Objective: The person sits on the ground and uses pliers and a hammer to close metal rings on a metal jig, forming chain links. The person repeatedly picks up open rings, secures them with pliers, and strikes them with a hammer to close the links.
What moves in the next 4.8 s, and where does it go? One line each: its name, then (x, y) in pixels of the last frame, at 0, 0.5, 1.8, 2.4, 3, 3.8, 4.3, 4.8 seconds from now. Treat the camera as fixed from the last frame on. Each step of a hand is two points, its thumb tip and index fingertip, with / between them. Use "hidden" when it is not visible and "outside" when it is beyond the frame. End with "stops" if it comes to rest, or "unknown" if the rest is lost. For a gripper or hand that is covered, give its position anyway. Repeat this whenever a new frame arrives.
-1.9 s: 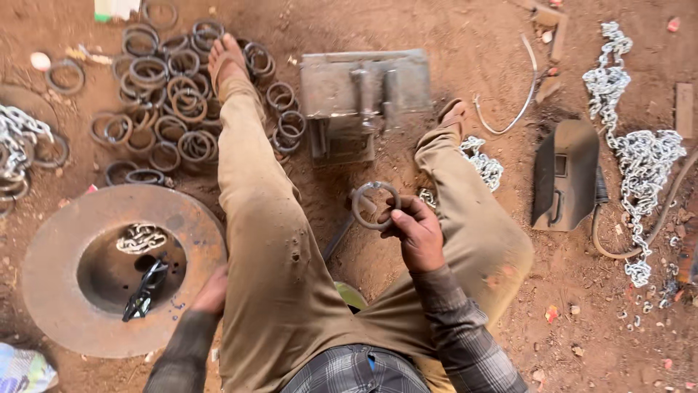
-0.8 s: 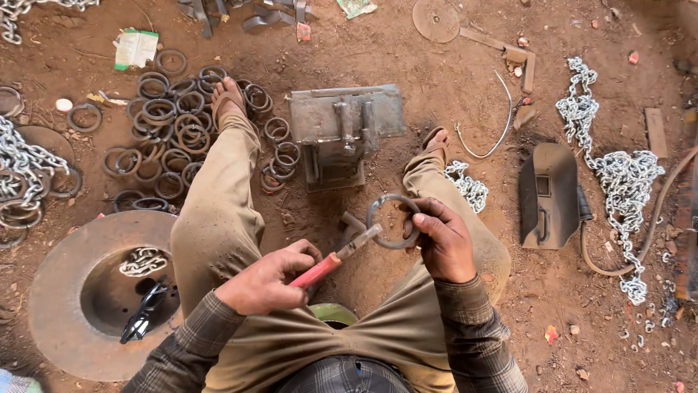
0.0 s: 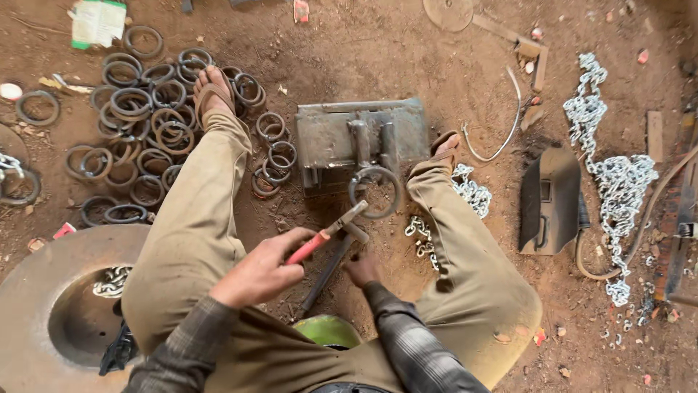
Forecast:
dark metal ring: (375, 192) (396, 198) (366, 194) (362, 196) (373, 198) (365, 198) (363, 195) (361, 193)
red-handled pliers: (322, 237) (335, 240) (303, 192) (305, 191) (314, 196) (316, 191) (320, 190) (322, 183)
metal hammer: (336, 260) (341, 242) (429, 238) (411, 215) (450, 223) (427, 226) (450, 228) (418, 219)
left hand: (299, 269)/(316, 234) (310, 270)/(333, 238) (260, 205)/(283, 188) (276, 203)/(285, 192) (278, 210)/(294, 194) (279, 199)/(273, 191) (293, 191)/(275, 192) (299, 178)/(277, 182)
right hand: (334, 253)/(344, 247) (327, 246)/(335, 250) (433, 268)/(430, 249) (443, 229)/(446, 205) (469, 240)/(456, 231) (441, 252)/(434, 231) (466, 259)/(458, 234) (438, 245)/(429, 239)

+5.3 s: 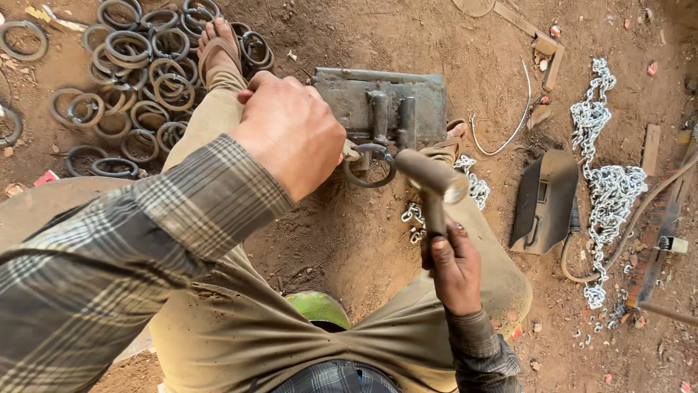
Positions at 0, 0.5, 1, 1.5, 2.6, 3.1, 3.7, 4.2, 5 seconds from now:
dark metal ring: (370, 166) (373, 164) (373, 167) (377, 167) (369, 159) (371, 140) (372, 142) (376, 130) (371, 130)
red-handled pliers: (345, 151) (340, 156) (339, 161) (348, 157) (317, 160) (323, 179) (320, 176) (327, 176) (331, 193)
metal hammer: (433, 210) (437, 210) (513, 209) (427, 194) (430, 206) (430, 218) (440, 202) (386, 186) (391, 181)
left hand: (328, 153)/(301, 137) (336, 164)/(301, 142) (319, 161)/(294, 141) (323, 169)/(296, 144) (306, 175)/(287, 166) (305, 208)/(297, 181) (307, 199)/(297, 190) (309, 200)/(305, 181) (326, 222)/(323, 214)
right hand: (438, 240)/(431, 218) (445, 235)/(429, 223) (508, 251)/(483, 216) (437, 219)/(431, 217) (438, 230)/(427, 217) (436, 242)/(421, 227) (426, 242)/(425, 217) (378, 202)/(378, 188) (389, 194)/(384, 191)

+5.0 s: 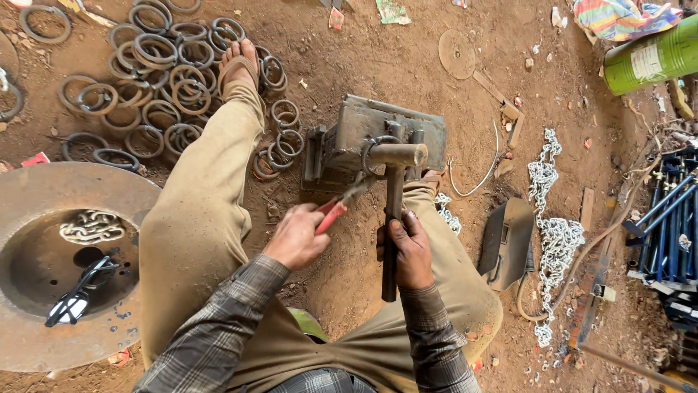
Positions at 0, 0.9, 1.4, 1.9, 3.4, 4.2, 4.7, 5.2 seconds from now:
dark metal ring: (381, 156) (384, 156) (386, 155) (386, 154) (386, 156) (385, 152) (386, 179) (392, 207)
red-handled pliers: (337, 207) (337, 195) (340, 192) (341, 191) (342, 193) (341, 193) (335, 209) (332, 226)
metal hammer: (394, 202) (400, 206) (424, 200) (619, 302) (418, 192) (414, 202) (425, 257) (348, 274)
left hand: (330, 233)/(326, 226) (321, 220)/(315, 189) (319, 214)/(321, 201) (321, 213)/(323, 201) (331, 204)/(323, 197) (336, 200)/(325, 190) (312, 239)/(319, 201) (319, 241)/(334, 203)
right hand: (392, 213)/(386, 211) (402, 228)/(395, 223) (414, 234)/(414, 224) (643, 322)/(643, 289) (420, 232)/(416, 234) (411, 224)/(392, 229) (423, 270)/(401, 272) (332, 273)/(340, 270)

